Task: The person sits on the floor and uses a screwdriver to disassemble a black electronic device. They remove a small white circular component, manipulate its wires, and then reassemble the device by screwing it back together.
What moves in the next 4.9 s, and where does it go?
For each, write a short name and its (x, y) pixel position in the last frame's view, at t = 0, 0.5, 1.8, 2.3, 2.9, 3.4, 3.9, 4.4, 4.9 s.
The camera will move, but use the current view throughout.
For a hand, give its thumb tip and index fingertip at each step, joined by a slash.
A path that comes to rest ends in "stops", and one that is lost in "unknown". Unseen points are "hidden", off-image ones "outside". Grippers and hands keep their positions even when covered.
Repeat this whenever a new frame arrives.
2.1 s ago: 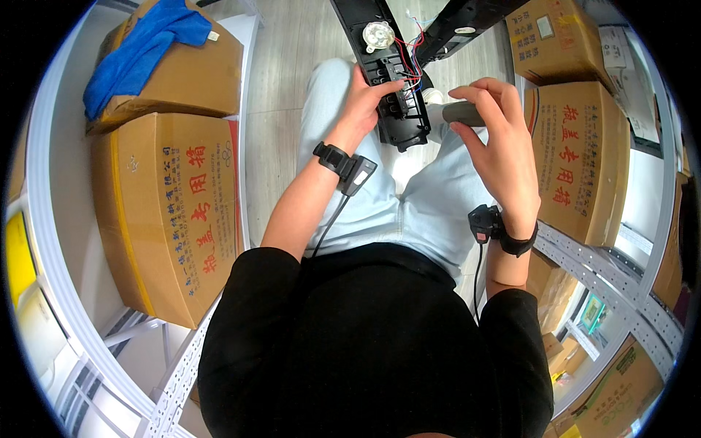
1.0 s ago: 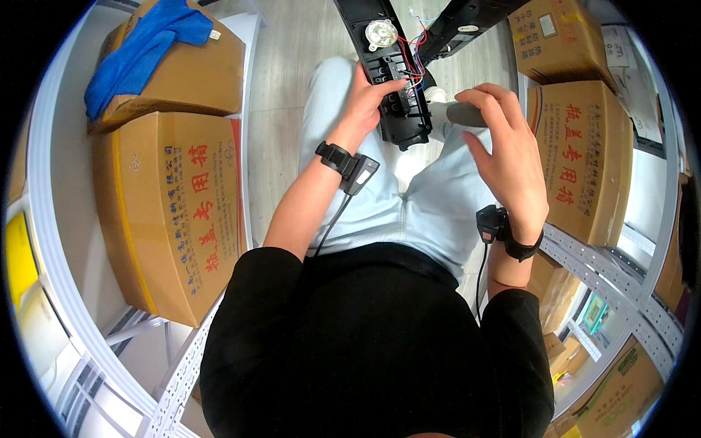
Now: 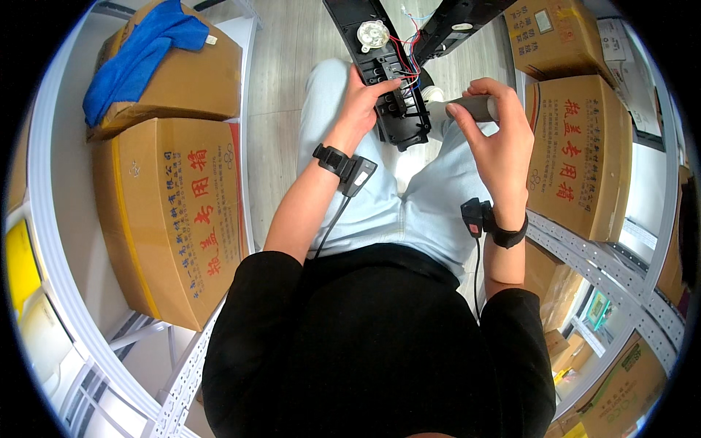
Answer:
gray-handled screwdriver: (456, 109) (487, 108) (522, 94) (414, 76) (412, 72) (404, 5) (433, 62) (427, 69) (425, 70)
left hand: (401, 83)/(379, 61) (401, 82)/(379, 62) (394, 72)/(397, 67) (389, 69)/(397, 68) (393, 71)/(400, 72) (398, 75)/(403, 77) (398, 75)/(368, 40) (375, 59)/(375, 55) (380, 53)/(371, 42)
right hand: (457, 107)/(475, 85) (496, 109)/(521, 93) (533, 94)/(572, 91) (405, 81)/(399, 64) (407, 76)/(404, 63) (393, 8)/outside (410, 63)/(421, 56) (401, 79)/(416, 57) (402, 81)/(414, 52)

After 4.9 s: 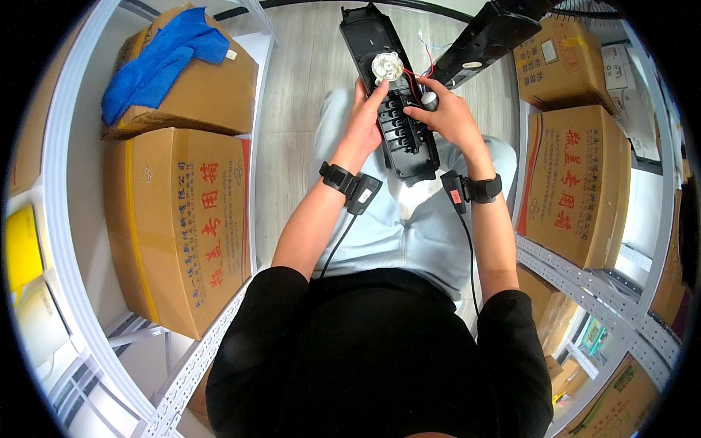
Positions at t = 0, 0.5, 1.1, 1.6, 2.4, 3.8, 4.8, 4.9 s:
gray-handled screwdriver: (429, 101) (425, 120) (421, 129) (428, 129) (440, 100) (418, 77) (417, 70) (399, 70)
long black plastic housing: (392, 94) (390, 94) (382, 95) (387, 94) (395, 91) (411, 93) (408, 101) (404, 101)
white round timer component: (387, 67) (385, 69) (377, 70) (382, 69) (390, 68) (408, 69) (402, 73) (396, 73)
black push-button switch assembly: (401, 124) (401, 122) (399, 120) (403, 119) (409, 121) (422, 122) (421, 127) (419, 129)
left hand: (387, 83)/(380, 71) (397, 95)/(382, 76) (394, 97)/(378, 78) (393, 92)/(381, 77) (392, 87)/(390, 79) (408, 86)/(405, 77) (405, 87)/(368, 66) (405, 87)/(369, 61)
right hand: (407, 111)/(420, 82) (412, 124)/(425, 104) (416, 136)/(422, 113) (417, 128)/(429, 118) (450, 91)/(467, 85) (421, 82)/(438, 60) (412, 55)/(424, 32) (398, 62)/(405, 37)

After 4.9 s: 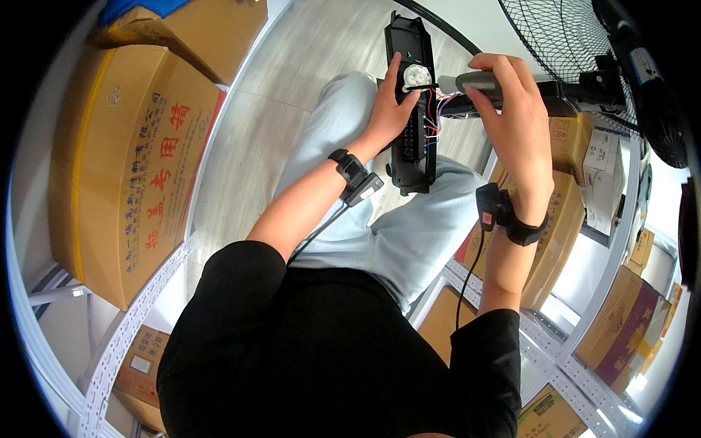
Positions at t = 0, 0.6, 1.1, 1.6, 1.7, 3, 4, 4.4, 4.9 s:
gray-handled screwdriver: (462, 83) (464, 83) (457, 82) (461, 87) (466, 88) (498, 106) (415, 90) (446, 58) (503, 90)
left hand: (419, 93)/(397, 56) (418, 95)/(414, 69) (418, 95)/(416, 72) (415, 93)/(416, 74) (417, 94)/(420, 77) (414, 92)/(420, 79) (410, 104)/(413, 91) (419, 98)/(422, 83) (416, 95)/(419, 74)
right hand: (468, 78)/(483, 62) (471, 76)/(491, 58) (466, 89)/(480, 62) (469, 88)/(490, 75) (479, 88)/(497, 76) (469, 102)/(482, 87) (408, 99)/(424, 93) (427, 62)/(442, 62) (483, 64)/(484, 70)

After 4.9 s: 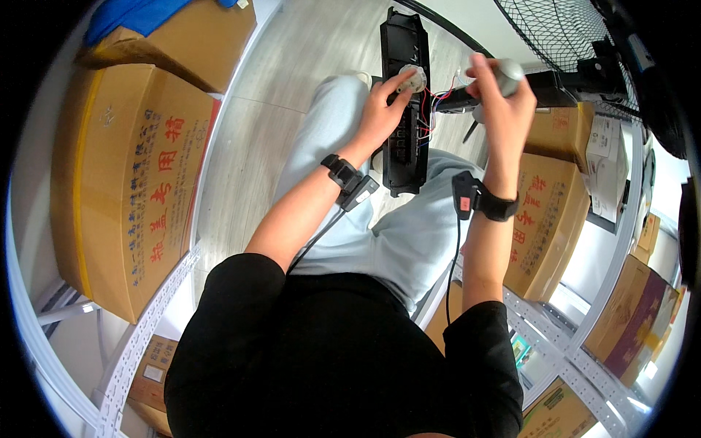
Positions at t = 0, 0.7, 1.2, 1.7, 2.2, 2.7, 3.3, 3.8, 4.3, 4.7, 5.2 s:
gray-handled screwdriver: (499, 85) (503, 100) (486, 88) (478, 89) (480, 83) (482, 80) (486, 81) (488, 79) (483, 78) (484, 80) (489, 85)
white round timer component: (412, 79) (413, 90) stops
left hand: (412, 94)/(413, 72) (415, 92)/(401, 79) stops
right hand: (476, 59)/(479, 65) (515, 86)/(523, 87) (495, 77)/(505, 79) (477, 84)/(496, 75) (486, 89)/(510, 77) (495, 82)/(503, 60) (492, 76)/(511, 59) (497, 80)/(513, 58) (499, 81)/(512, 58) (495, 83)/(516, 63) (492, 81)/(521, 57)

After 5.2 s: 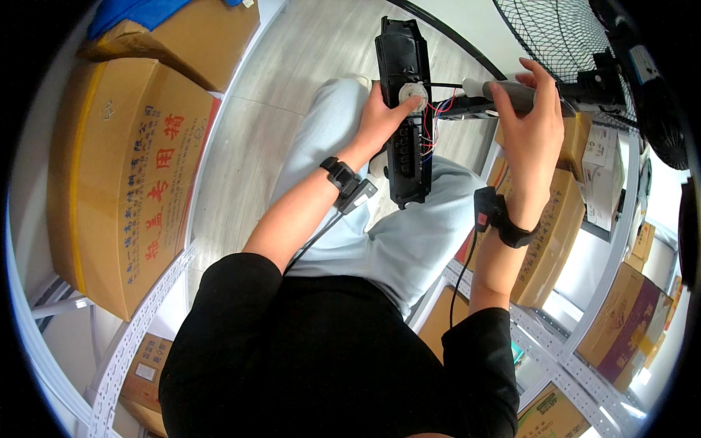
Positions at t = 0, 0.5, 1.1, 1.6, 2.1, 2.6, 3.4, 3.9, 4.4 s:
gray-handled screwdriver: (489, 91) (491, 95) (495, 111) (495, 113) (525, 125) (437, 102) (431, 73) (447, 106) (426, 106)
left hand: (417, 99)/(401, 84) (418, 99)/(401, 85) (415, 103)/(412, 78) (417, 103)/(416, 95) (417, 99)/(420, 96) (413, 99)/(417, 94) (416, 102)/(417, 95) (409, 93)/(416, 85) (393, 83)/(405, 72)
right hand: (492, 88)/(521, 65) (498, 91)/(527, 67) (504, 108)/(535, 92) (504, 107)/(540, 93) (534, 111)/(564, 116) (421, 98)/(427, 86) (415, 69)/(422, 67) (425, 102)/(433, 90) (402, 112)/(422, 87)

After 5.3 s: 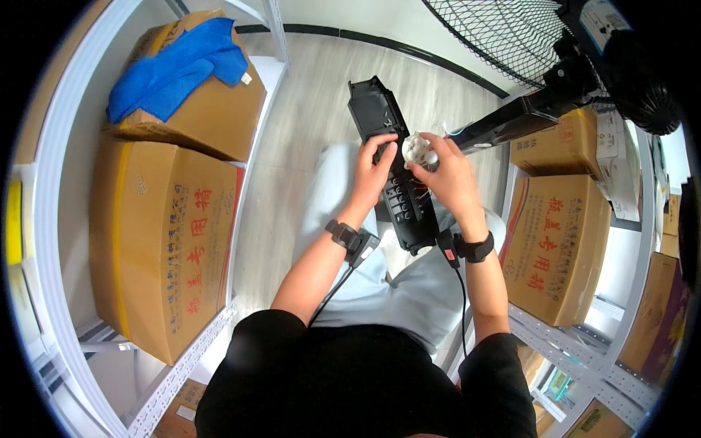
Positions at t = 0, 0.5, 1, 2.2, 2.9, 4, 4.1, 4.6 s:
gray-handled screwdriver: (432, 160) (437, 165) (421, 189) (467, 199) (482, 199) (430, 185) (431, 186) (427, 179)
white round timer component: (415, 150) (406, 148) (397, 143) (393, 140) (390, 142) (401, 150) (402, 149) (399, 155)
black push-button switch assembly: (404, 198) (405, 199) (407, 191) (437, 176) (458, 169) (400, 192) stops
left hand: (393, 146)/(393, 138) (392, 146)/(393, 144) (385, 142)/(386, 141) (379, 139)/(381, 140) (376, 142)/(378, 140) (389, 150)/(390, 146) stops
right hand: (416, 166)/(424, 135) (417, 169)/(428, 142) (411, 195)/(417, 174) (448, 177)/(448, 162) (472, 172)/(470, 158) (407, 174)/(411, 143) (408, 175)/(410, 145) (405, 171)/(406, 150)

